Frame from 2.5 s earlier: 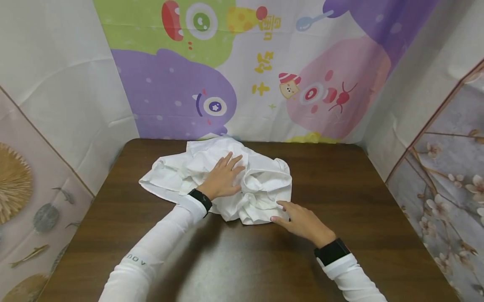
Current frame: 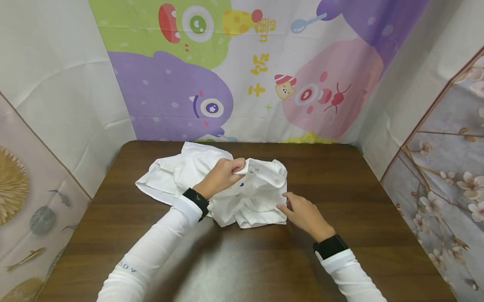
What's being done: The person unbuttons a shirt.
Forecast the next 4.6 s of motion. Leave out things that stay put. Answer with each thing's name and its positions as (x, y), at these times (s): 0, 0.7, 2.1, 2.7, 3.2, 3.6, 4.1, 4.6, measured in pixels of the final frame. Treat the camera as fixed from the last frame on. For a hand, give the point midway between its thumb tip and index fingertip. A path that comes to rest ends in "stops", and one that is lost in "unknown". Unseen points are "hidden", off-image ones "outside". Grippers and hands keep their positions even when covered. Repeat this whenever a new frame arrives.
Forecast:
white button-up shirt: (231, 189) (229, 187) (234, 200) (235, 201) (234, 199) (233, 198) (236, 199) (241, 201)
left hand: (237, 170) (223, 166) (208, 185) (211, 187) (211, 168) (210, 158) stops
right hand: (276, 198) (267, 173) (276, 174) (277, 169) (273, 175) (278, 189) (302, 189) (293, 185)

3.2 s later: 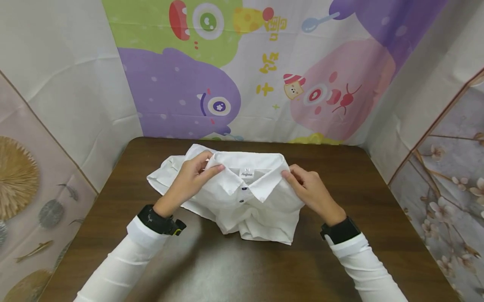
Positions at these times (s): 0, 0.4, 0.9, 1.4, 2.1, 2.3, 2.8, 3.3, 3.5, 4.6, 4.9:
white button-up shirt: (240, 198) (239, 197) (242, 198) (247, 200) (253, 201) (254, 200) (253, 194) (253, 194) (253, 194) (241, 196) (244, 201)
left hand: (218, 166) (217, 156) (218, 155) (221, 155) (234, 180) (225, 188) (213, 172) (215, 176) (209, 173) (178, 156) (195, 170)
right hand: (280, 176) (285, 189) (308, 190) (299, 186) (288, 156) (292, 155) (300, 152) (304, 151) (306, 151) (300, 158) (298, 160)

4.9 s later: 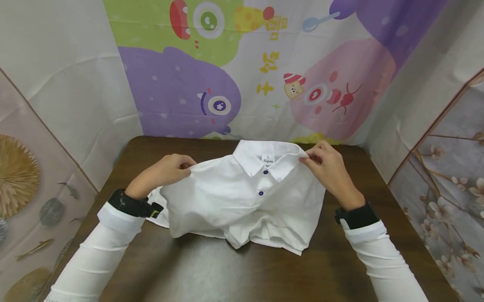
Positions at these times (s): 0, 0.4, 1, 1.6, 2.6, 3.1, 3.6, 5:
white button-up shirt: (244, 200) (246, 203) (239, 184) (238, 191) (235, 192) (236, 192) (238, 190) (246, 195)
left hand: (195, 169) (206, 184) (198, 138) (192, 145) (175, 185) (174, 181) (167, 170) (167, 210)
right hand: (298, 159) (294, 160) (280, 131) (286, 149) (283, 208) (281, 204) (305, 184) (299, 226)

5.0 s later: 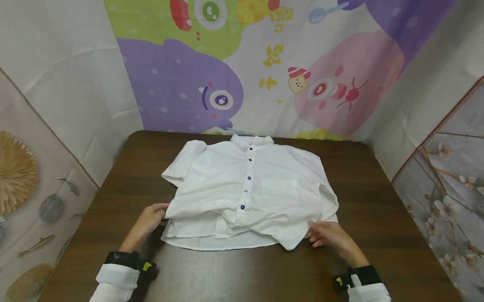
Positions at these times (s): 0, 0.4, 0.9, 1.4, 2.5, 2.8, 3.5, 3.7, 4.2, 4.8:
white button-up shirt: (248, 191) (247, 191) (246, 193) (247, 206) (244, 207) stops
left hand: (168, 206) (176, 206) (172, 184) (179, 203) (216, 192) (211, 190) (233, 247) (236, 249) (236, 250) (236, 245)
right hand: (301, 223) (295, 227) (314, 192) (315, 221) (274, 213) (278, 213) (291, 258) (289, 254) (307, 259) (297, 255)

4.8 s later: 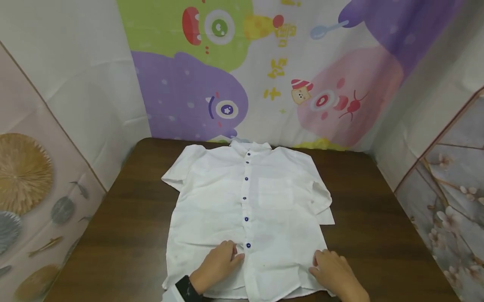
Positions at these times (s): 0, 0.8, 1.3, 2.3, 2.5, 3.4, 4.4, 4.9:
left hand: (238, 251) (236, 251) (237, 264) (245, 233) (250, 221) (254, 212) stops
right hand: (300, 263) (249, 265) (251, 264) (253, 237) (253, 226) (264, 213) (258, 208) (258, 209)

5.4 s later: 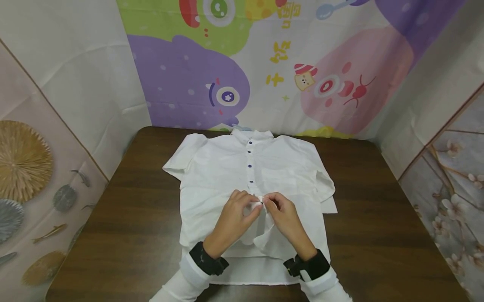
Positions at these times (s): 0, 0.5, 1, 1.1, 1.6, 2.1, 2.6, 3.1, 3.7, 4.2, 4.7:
left hand: (257, 202) (257, 202) (252, 207) (250, 210) (241, 226) (238, 234) (239, 234) (239, 233) (242, 220) (251, 194) (249, 192)
right hand: (261, 197) (262, 197) (265, 200) (265, 203) (267, 227) (265, 236) (251, 219) (251, 214) (251, 205) (253, 193) (254, 190)

